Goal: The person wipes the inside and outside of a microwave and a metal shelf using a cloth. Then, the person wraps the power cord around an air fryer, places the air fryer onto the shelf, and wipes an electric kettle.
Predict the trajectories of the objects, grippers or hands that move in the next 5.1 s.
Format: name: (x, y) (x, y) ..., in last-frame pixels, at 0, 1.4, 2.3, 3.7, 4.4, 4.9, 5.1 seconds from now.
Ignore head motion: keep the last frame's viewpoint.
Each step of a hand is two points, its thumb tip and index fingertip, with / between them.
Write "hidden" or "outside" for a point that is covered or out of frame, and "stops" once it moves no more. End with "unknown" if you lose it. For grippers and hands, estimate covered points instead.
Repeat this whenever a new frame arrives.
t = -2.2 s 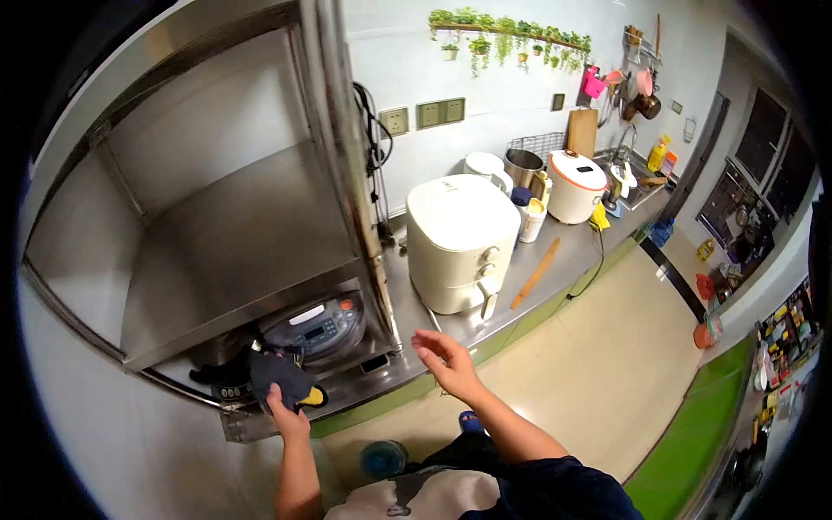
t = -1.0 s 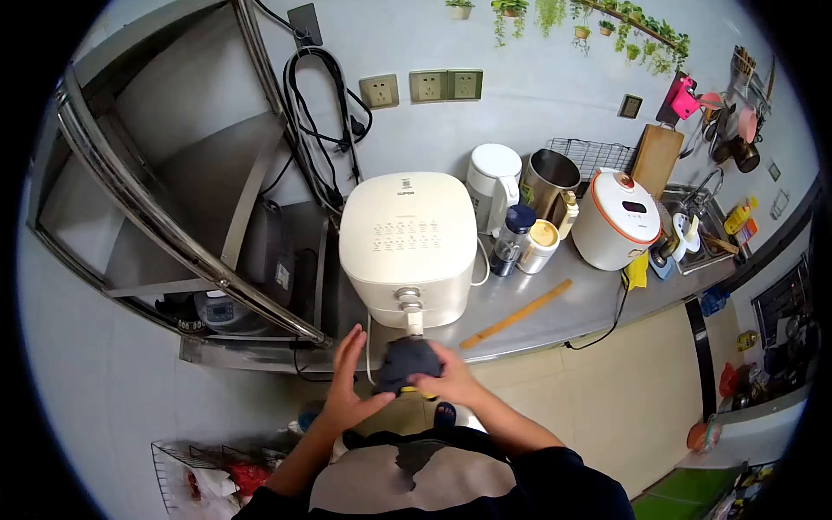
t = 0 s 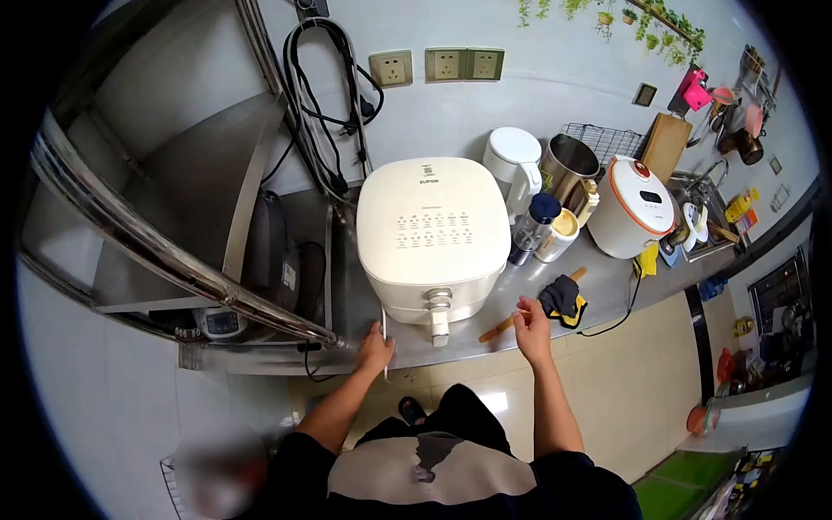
white round kettle base with cord: hidden (452, 187) (478, 156) (530, 237) (546, 192) (277, 98) (225, 100)
left hand: (393, 341)/(377, 323) (349, 238)/(356, 237) (392, 142)/(384, 126) outside (345, 170)/(370, 167) (204, 138)/(206, 103) (246, 98)/(252, 76)
right hand: (518, 314)/(522, 299) (474, 188)/(473, 191) (489, 55)/(480, 55) (522, 193)/(528, 194) outside/(591, 21) outside outside

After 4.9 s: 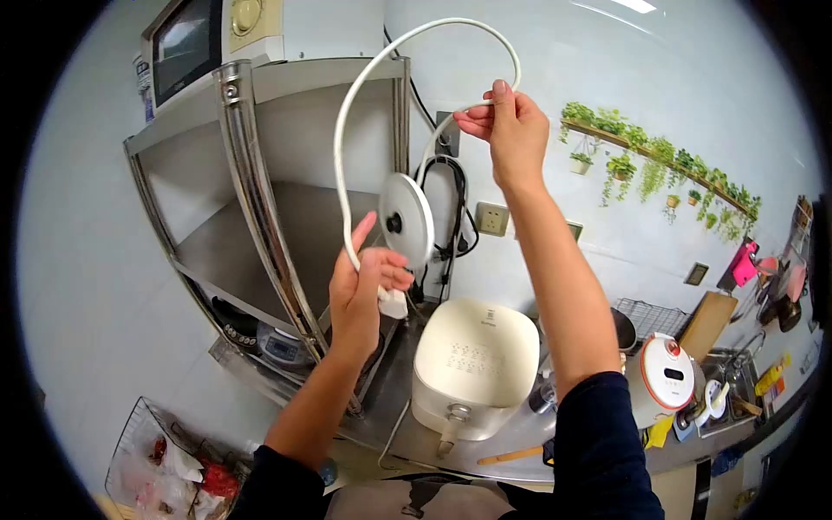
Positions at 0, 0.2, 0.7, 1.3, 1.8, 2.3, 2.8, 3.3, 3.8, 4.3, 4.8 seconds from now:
white round kettle base with cord: (406, 222) (365, 197) (361, 213) (340, 209) stops
left hand: (369, 251)/(371, 220) (395, 230)/(400, 210) (376, 253)/(380, 242) (362, 224)/(375, 214) (513, 258)/(515, 236) (484, 182)/(484, 180) (444, 132)/(446, 128) (428, 155)/(448, 143) (441, 161)/(438, 135) (420, 324)/(412, 308) (414, 402)/(410, 387)
right hand: (498, 83)/(481, 101) (475, 116)/(458, 124) (461, 190)/(451, 195) (445, 240)/(441, 245) (529, 173)/(513, 174) (574, 185)/(560, 182) (520, 201)/(515, 194) (511, 226)/(508, 222) (506, 255)/(502, 254) (566, 347)/(564, 341) (534, 432)/(530, 430)

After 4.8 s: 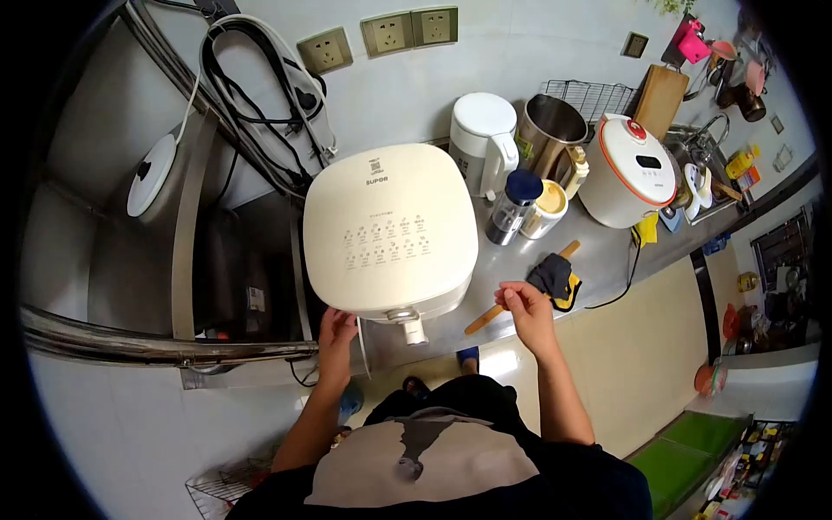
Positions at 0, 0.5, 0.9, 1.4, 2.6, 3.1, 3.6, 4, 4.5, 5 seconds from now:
cream air fryer: (390, 235) (391, 237) (385, 238) (407, 276) (419, 277) stops
left hand: (351, 321)/(339, 302) (309, 271)/(323, 262) (332, 269)/(340, 262) (361, 297)/(362, 289) (333, 319)/(339, 322) (302, 267)/(308, 262) (301, 226)/(317, 219) (309, 197)/(328, 193) (360, 423)/(382, 377) (378, 429)/(383, 414)
right hand: (510, 291)/(503, 288) (491, 261)/(484, 259) (471, 225)/(455, 236) (482, 249)/(461, 259) (475, 371)/(471, 378) (362, 401)/(359, 364) (347, 404)/(342, 382) (334, 388)/(326, 370) (448, 331)/(418, 301) (539, 324)/(534, 308)

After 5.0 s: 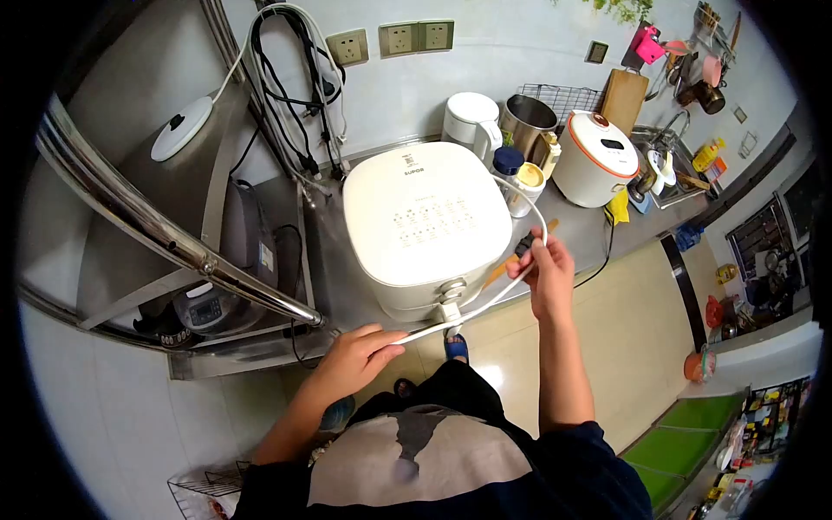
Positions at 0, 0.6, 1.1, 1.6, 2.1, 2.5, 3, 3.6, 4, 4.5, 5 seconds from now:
cream air fryer: (426, 229) (426, 229) (426, 229) (426, 229) (427, 226) (424, 224) (422, 234) (410, 251) (416, 256) (470, 269) (399, 357)
left hand: (400, 351)/(404, 335) (327, 292)/(334, 290) (299, 258)/(299, 246) (331, 185)/(333, 176) (348, 173)/(339, 182) (348, 171)/(370, 177) (327, 186)/(358, 191) (312, 214)/(346, 203) (316, 216)/(349, 202) (341, 252)/(388, 233) (194, 511)/(221, 430)
right hand: (537, 241)/(530, 233) (474, 285)/(480, 291) (516, 260)/(511, 268) (511, 246)/(507, 248) (511, 248)/(505, 248) (516, 262)/(512, 257) (513, 259)/(489, 249) (485, 271)/(471, 265) (487, 276)/(472, 269) (516, 279)/(495, 273) (484, 333)/(444, 317)

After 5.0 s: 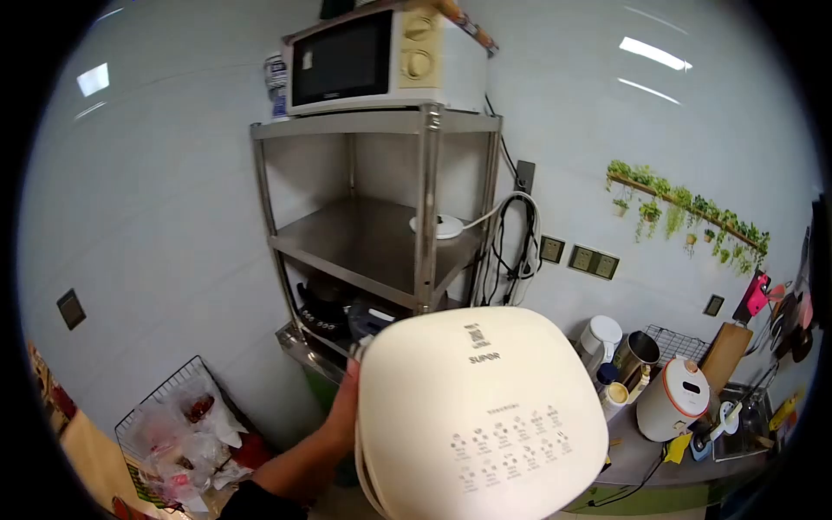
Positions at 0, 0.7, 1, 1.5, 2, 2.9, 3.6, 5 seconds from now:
cream air fryer: (481, 416) (234, 324) (231, 261) (258, 227) (259, 218) (277, 205) (287, 193) (278, 190)
left hand: (347, 357)/(396, 355) (130, 279)/(158, 261) (146, 236)/(171, 219) (188, 205)/(215, 193) (209, 183)/(238, 181) (255, 156)/(271, 155) (275, 145)/(293, 147) (253, 175)/(277, 169)
right hand: (528, 446)/(510, 431) (374, 361)/(358, 341) (360, 275)/(347, 260) (371, 237)/(352, 232) (363, 222)/(353, 217) (361, 211)/(354, 210) (351, 202)/(351, 199) (307, 191)/(349, 177)

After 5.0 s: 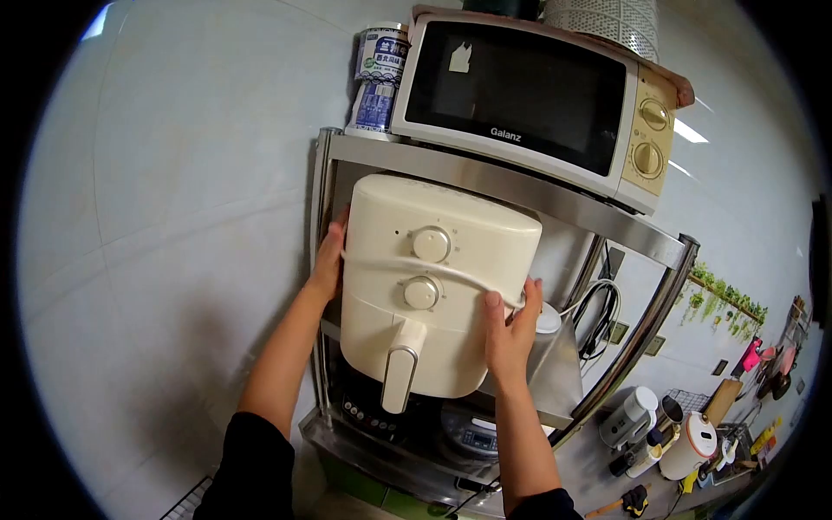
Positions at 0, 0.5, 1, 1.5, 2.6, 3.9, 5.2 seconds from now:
cream air fryer: (435, 289) (435, 289) (427, 279) (426, 256) stops
left hand: (330, 226)/(354, 215) (314, 260)/(344, 254) (341, 271)/(353, 256) (353, 232)/(373, 236) (362, 207)/(366, 212) (382, 208)/(357, 214) (376, 223)/(356, 214)
right hand: (482, 296)/(531, 277) (490, 311)/(522, 292) (443, 334)/(509, 295) (442, 292)/(493, 262) (467, 270)/(488, 257) (453, 280)/(486, 269) (440, 291)/(481, 273)

